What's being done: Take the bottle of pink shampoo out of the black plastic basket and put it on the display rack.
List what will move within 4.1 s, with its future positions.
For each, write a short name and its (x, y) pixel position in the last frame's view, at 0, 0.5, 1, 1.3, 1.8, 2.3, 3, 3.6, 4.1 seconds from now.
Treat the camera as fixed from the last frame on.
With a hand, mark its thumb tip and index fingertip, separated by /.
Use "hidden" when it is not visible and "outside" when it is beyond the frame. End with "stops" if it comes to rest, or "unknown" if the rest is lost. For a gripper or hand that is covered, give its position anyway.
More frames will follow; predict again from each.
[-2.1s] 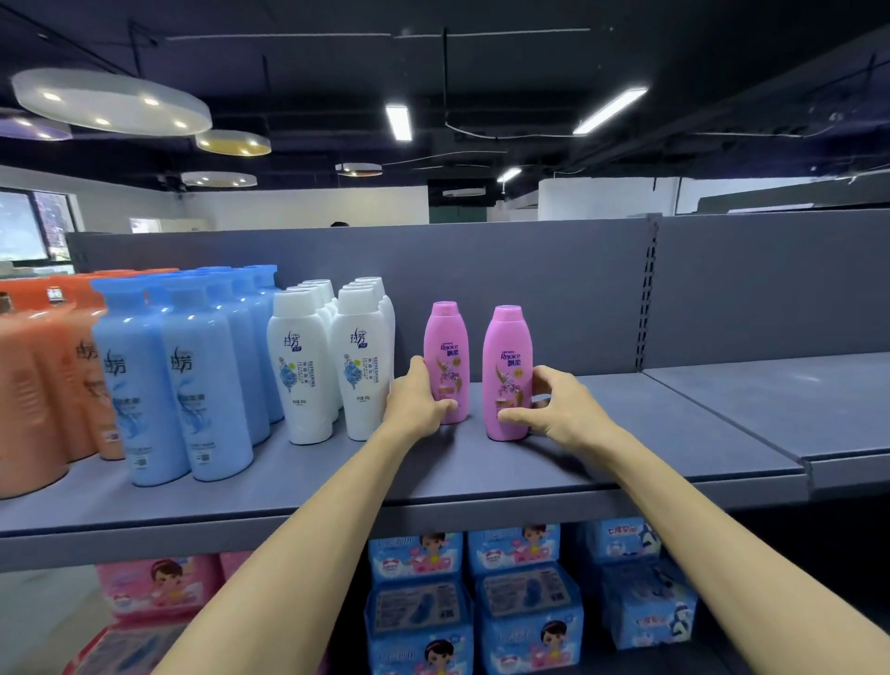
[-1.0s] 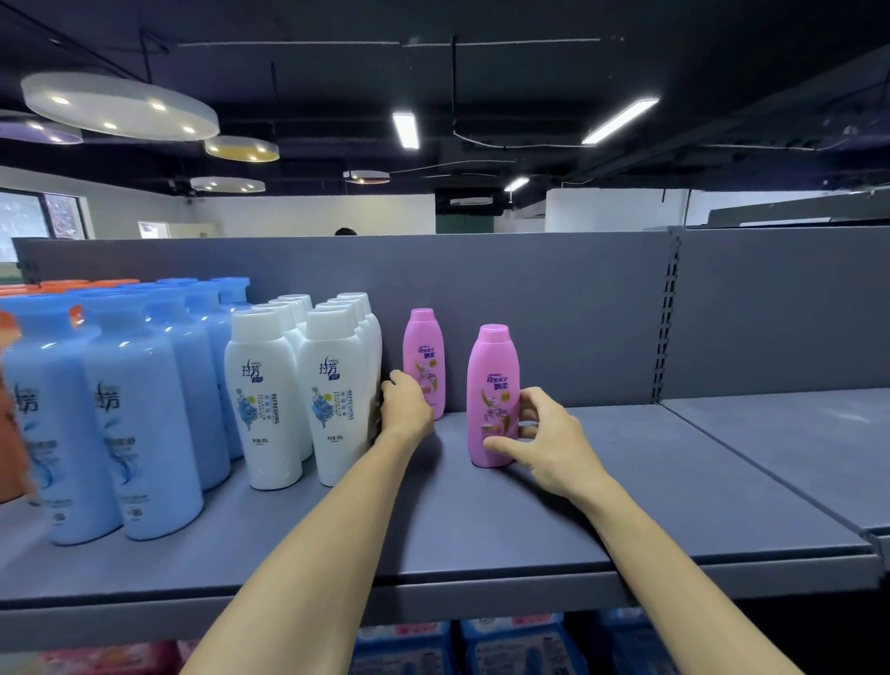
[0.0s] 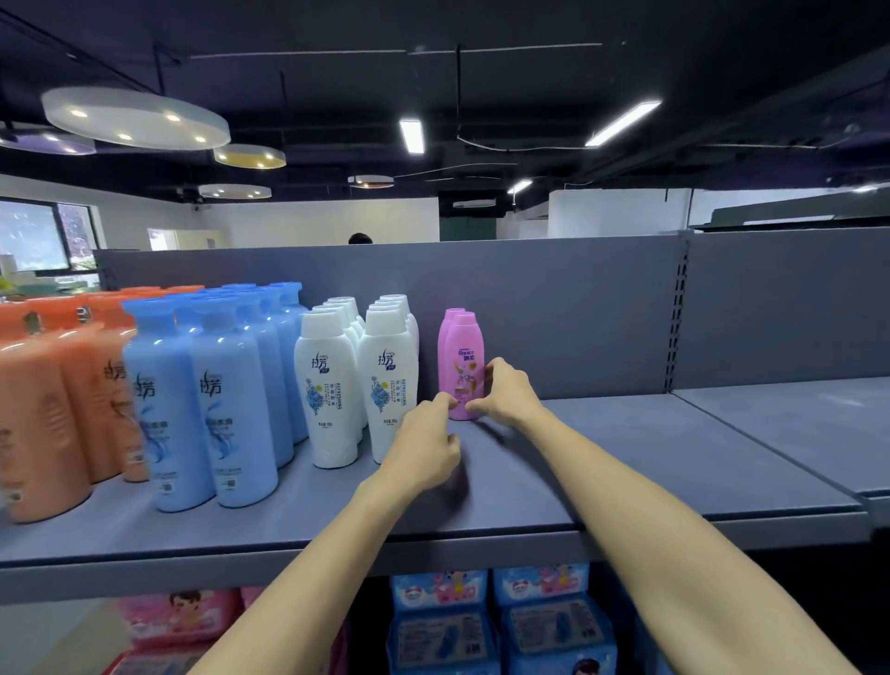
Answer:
pink shampoo bottle: (463, 367) (457, 339) stops
left hand: (448, 433)/(453, 405) (437, 464)/(424, 433) outside outside outside outside outside outside outside
right hand: (467, 409)/(485, 381) (518, 481)/(528, 442) outside outside outside outside outside outside outside

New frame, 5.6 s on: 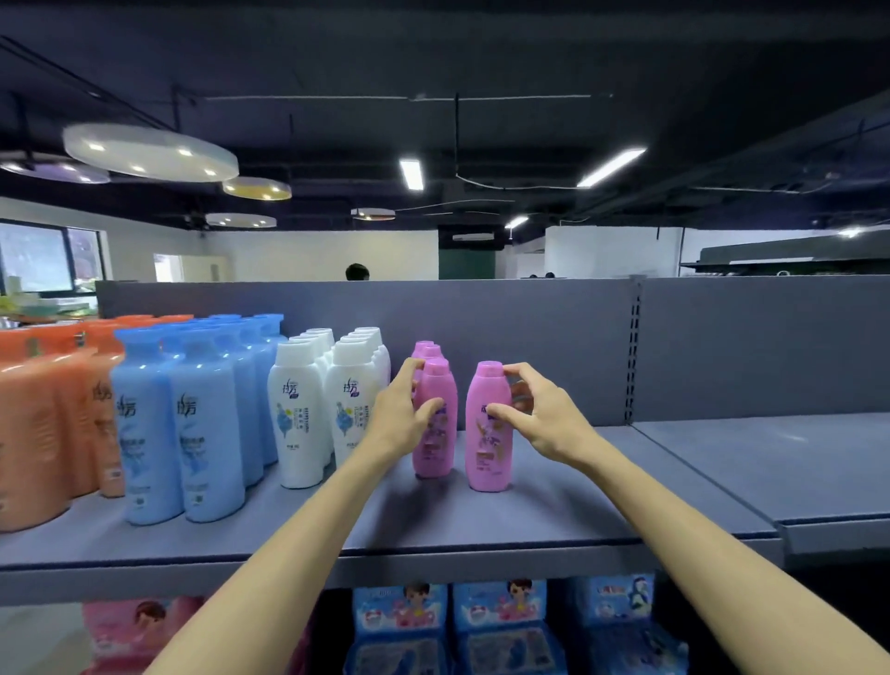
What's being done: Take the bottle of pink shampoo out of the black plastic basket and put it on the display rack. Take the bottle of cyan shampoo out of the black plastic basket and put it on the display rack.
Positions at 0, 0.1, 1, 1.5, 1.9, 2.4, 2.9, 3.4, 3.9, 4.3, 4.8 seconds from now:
pink shampoo bottle: (435, 418) (435, 412) (434, 398) (407, 384) (407, 384) (407, 384) hidden hidden hidden hidden hidden
pink shampoo bottle: (488, 426) (487, 422) (483, 418) (439, 414) (431, 405) stops
left hand: (439, 401)/(434, 371) (437, 396)/(432, 367) (418, 407)/(415, 381) (408, 423)/(403, 420) (372, 435)/(368, 428) (395, 547)/(386, 518) outside outside outside outside outside
right hand: (489, 409)/(494, 378) (488, 404)/(494, 375) (485, 443)/(489, 408) (436, 438)/(447, 408) (432, 447)/(454, 409) (446, 532)/(457, 488) outside outside outside outside outside

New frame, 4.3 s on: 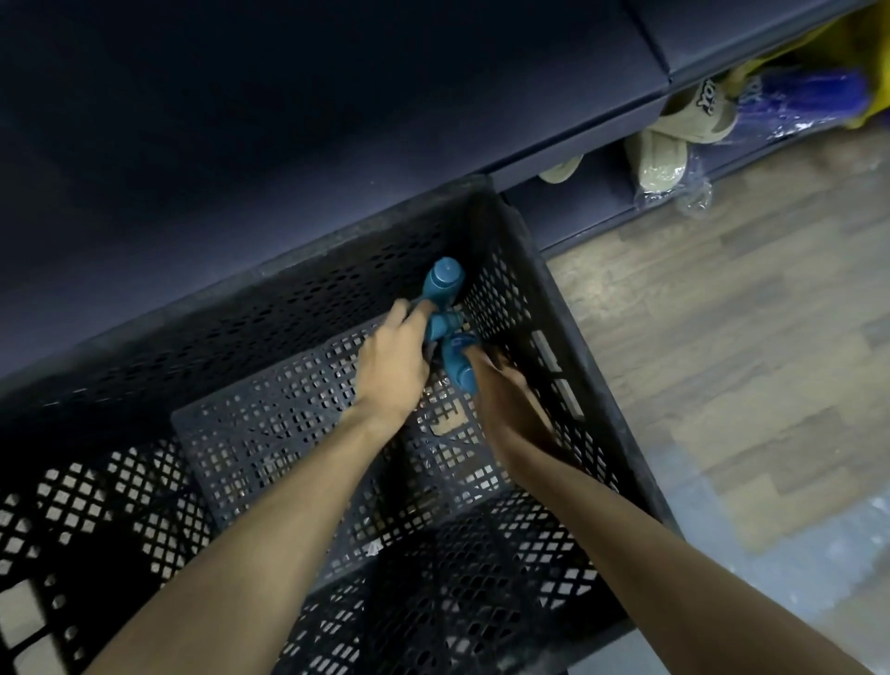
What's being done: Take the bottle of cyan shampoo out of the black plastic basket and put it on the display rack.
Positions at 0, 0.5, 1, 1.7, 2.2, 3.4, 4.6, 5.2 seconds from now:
cyan shampoo bottle: (439, 327) (130, 386) hidden hidden hidden hidden hidden hidden
cyan shampoo bottle: (460, 362) (394, 403) hidden hidden hidden hidden hidden hidden
left hand: (423, 343)/(431, 302) (355, 362)/(311, 277) unknown
right hand: (433, 367)/(459, 363) (438, 389)/(461, 309) unknown

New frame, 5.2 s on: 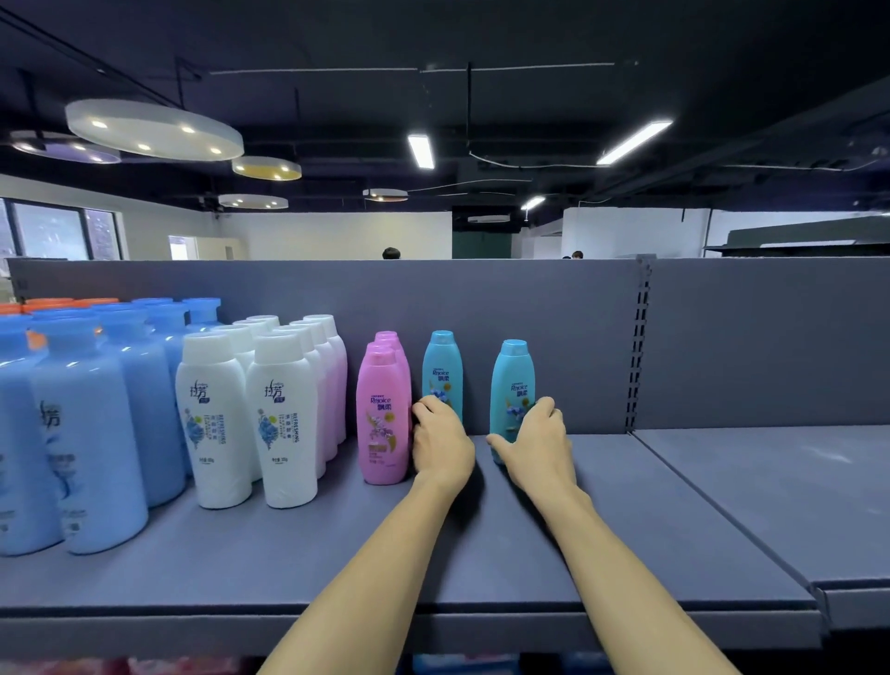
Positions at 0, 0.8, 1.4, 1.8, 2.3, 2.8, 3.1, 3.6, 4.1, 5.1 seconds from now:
cyan shampoo bottle: (442, 381) (415, 371) stops
cyan shampoo bottle: (512, 395) (441, 394) (435, 382) stops
cyan shampoo bottle: hidden hidden hidden outside outside outside outside outside outside (444, 431)
left hand: (455, 434)/(430, 409) (409, 480)/(407, 447) (342, 532)/(342, 477) outside outside outside outside outside outside (347, 519)/(351, 473)
right hand: (492, 435)/(530, 417) (433, 438)/(464, 416) (389, 508)/(419, 470) outside outside outside outside outside outside (403, 427)/(460, 418)

